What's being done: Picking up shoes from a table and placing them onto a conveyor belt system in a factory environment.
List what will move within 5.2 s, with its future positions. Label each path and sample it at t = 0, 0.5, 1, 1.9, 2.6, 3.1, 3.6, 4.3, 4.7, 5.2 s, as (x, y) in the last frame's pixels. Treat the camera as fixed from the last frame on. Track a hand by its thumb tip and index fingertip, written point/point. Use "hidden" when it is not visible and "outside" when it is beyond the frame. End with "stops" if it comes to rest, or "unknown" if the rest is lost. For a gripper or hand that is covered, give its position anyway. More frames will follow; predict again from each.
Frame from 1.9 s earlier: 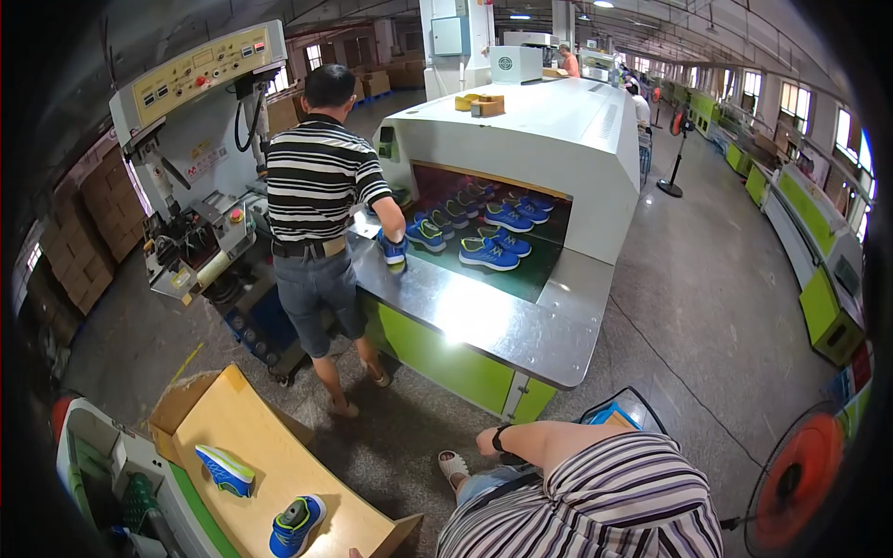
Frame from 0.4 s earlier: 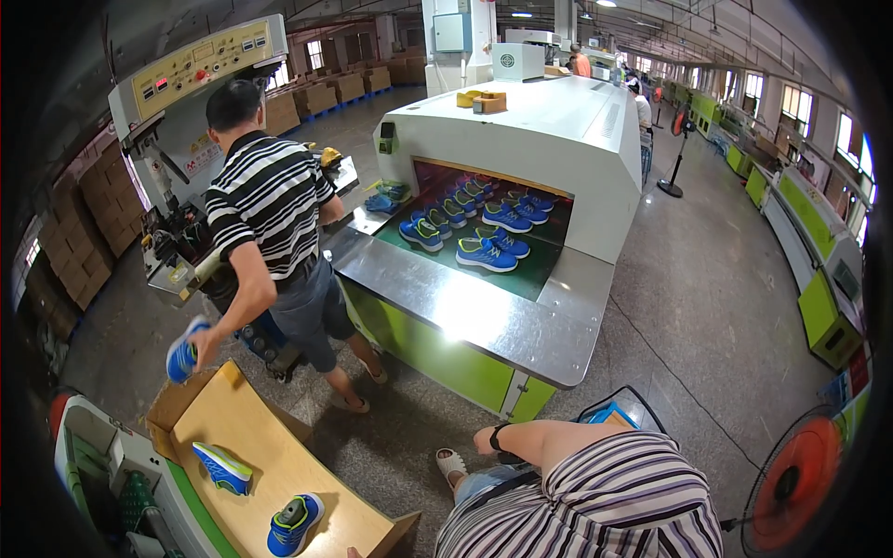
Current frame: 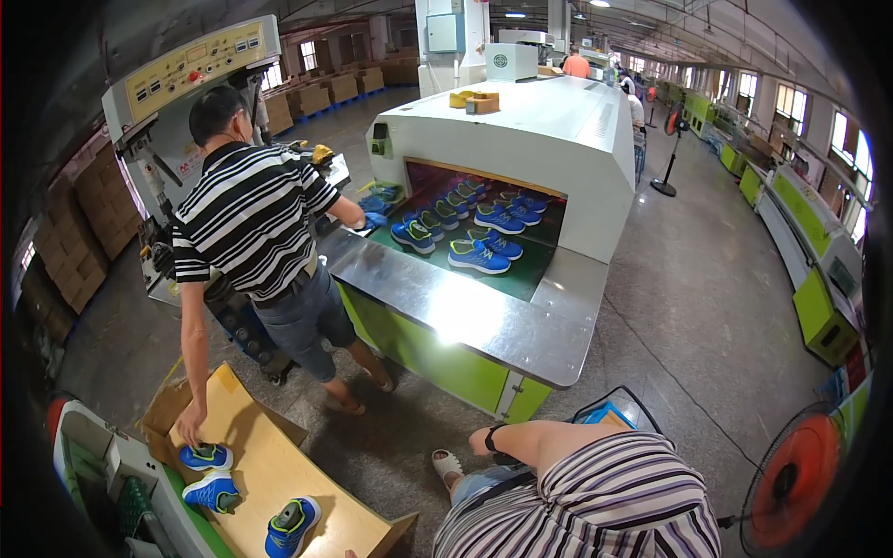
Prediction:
blue sneaker with lime trim: (211, 491) (211, 491) (211, 491) (211, 491) (150, 499) hidden hidden hidden hidden hidden
blue sneaker with lime trim: (292, 527) (292, 527) (292, 527) (292, 527) (292, 527) (292, 527) (292, 527) (253, 459) (248, 454) (124, 507)
blue sneaker with lime trim: (205, 456) (205, 456) (205, 456) (205, 456) (175, 473) (118, 515) stops
blue sneaker with lime trim: hidden hidden hidden (152, 252) (152, 252) (152, 252) (152, 252) (237, 524) (234, 507) outside
right hand: (476, 453)/(480, 449) (476, 452)/(480, 449) (481, 450)/(487, 446) (262, 449)/(255, 441) (187, 464)/(186, 457) (136, 519)/(118, 496) (276, 500)/(271, 502) (267, 447)/(242, 435) (260, 448)/(246, 431) (131, 502)/(113, 485)

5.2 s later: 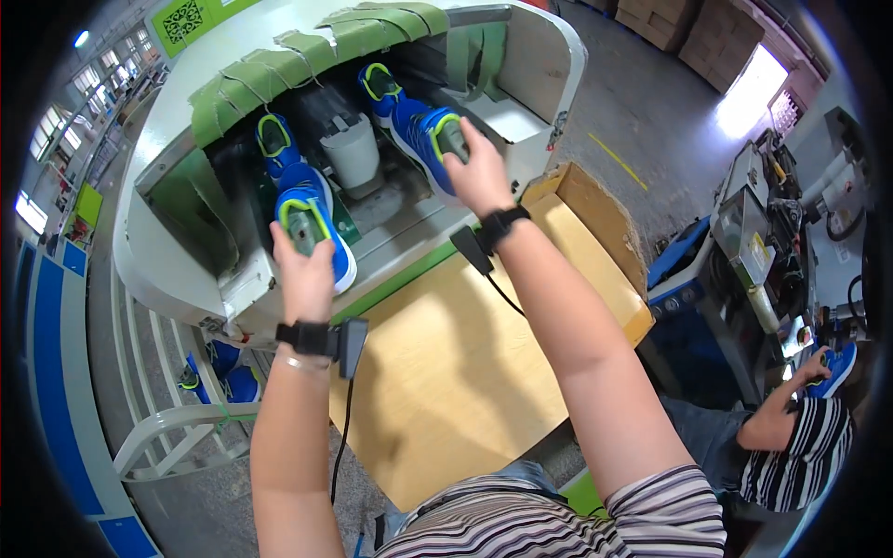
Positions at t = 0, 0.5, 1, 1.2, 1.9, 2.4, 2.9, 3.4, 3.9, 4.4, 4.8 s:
left hand: (320, 243)/(279, 225) (407, 421)/(379, 379) (407, 448)/(390, 394) unknown
right hand: (446, 154)/(465, 116) (480, 432)/(483, 402) (492, 510)/(505, 498) (467, 555)/(470, 549) outside (447, 557)/(454, 555) outside stops

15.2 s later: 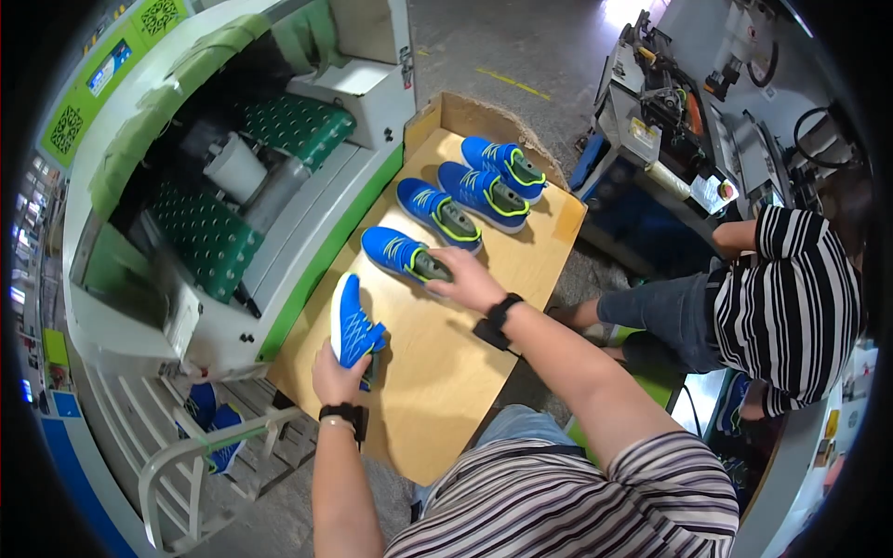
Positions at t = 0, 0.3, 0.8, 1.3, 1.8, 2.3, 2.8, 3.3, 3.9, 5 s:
blue sneaker with lime trim: (354, 325) (340, 368) (333, 358) (328, 370) stops
blue sneaker with lime trim: (405, 257) (365, 315) (375, 340) (374, 343) (368, 347) stops
blue sneaker with lime trim: (438, 213) (438, 213) (405, 239) (398, 309) (398, 309) (275, 262) (151, 204) stops
blue sneaker with lime trim: (483, 197) (483, 197) (483, 197) (483, 197) (483, 197) (391, 303) (384, 302) (260, 125) (232, 121) (232, 121)
blue sneaker with lime trim: (504, 166) (504, 166) (504, 166) (501, 166) (480, 261) (435, 282) (435, 282) (435, 282) (425, 299) (210, 241)
blue sneaker with lime trim: hidden (780, 182) (780, 182) (780, 182) (780, 182) (780, 182) (780, 182) (780, 182) (443, 262) (289, 132)
left hand: (368, 362)/(333, 335) (341, 394)/(326, 385) (359, 360)/(331, 340) (399, 352)/(376, 322) (424, 341)/(398, 311) (239, 289)/(298, 252) (222, 310)/(251, 285) (307, 397)/(326, 378) (454, 330)/(408, 313) (227, 238)/(182, 242)
right hand: (440, 283)/(442, 254) (394, 350)/(381, 308) (425, 270)/(428, 240) (507, 180)/(518, 156) (487, 264)/(498, 254) (411, 346)/(414, 305) (413, 302)/(421, 284) (266, 131)/(264, 105) (464, 296)/(460, 251) (326, 152)/(341, 110)

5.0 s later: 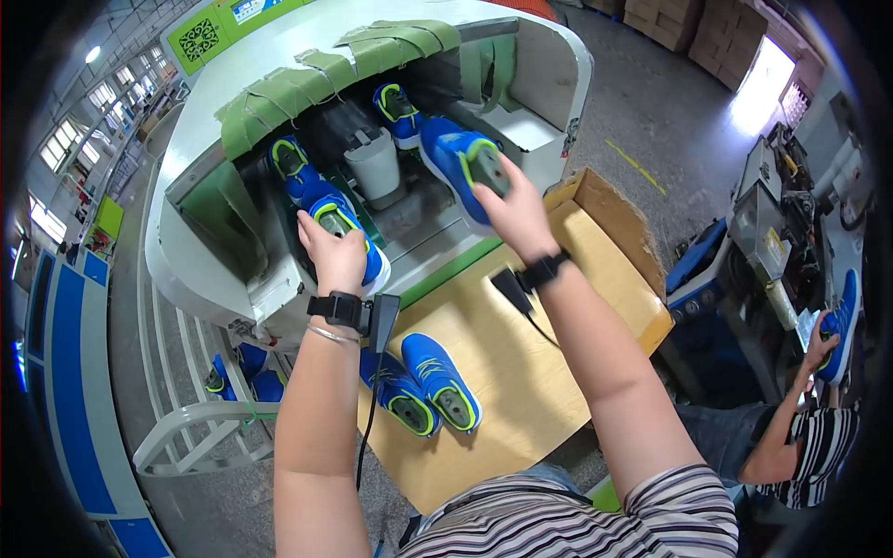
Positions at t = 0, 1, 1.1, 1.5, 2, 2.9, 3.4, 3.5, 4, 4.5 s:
blue sneaker with lime trim: (441, 381) (441, 381) (441, 381) (441, 381) (426, 362) (546, 294) (457, 160) (455, 159) (443, 150) (443, 150)
blue sneaker with lime trim: (339, 233) (297, 163) stops
blue sneaker with lime trim: (465, 167) (439, 177) stops
blue sneaker with lime trim: (837, 328) (837, 328) (512, 311) (490, 322) (494, 361) (405, 309) (339, 233) (338, 231) (332, 227) (332, 208)
left hand: (351, 230)/(300, 212) (462, 410)/(419, 369) (462, 410)/(421, 369) (414, 414)/(392, 382) (489, 350)/(457, 316) (409, 335)/(364, 289) (365, 257)/(314, 225) (360, 244)/(308, 219) (347, 221)/(295, 209) (372, 392)/(344, 366)
right hand: (479, 190)/(503, 153) (509, 352)/(523, 324) (527, 318)/(549, 312) (492, 330)/(521, 324) (458, 405)/(451, 383) (572, 325)/(586, 291) (480, 182)/(493, 138) (475, 177)/(489, 138) (440, 247)/(454, 210) (484, 435)/(476, 429)

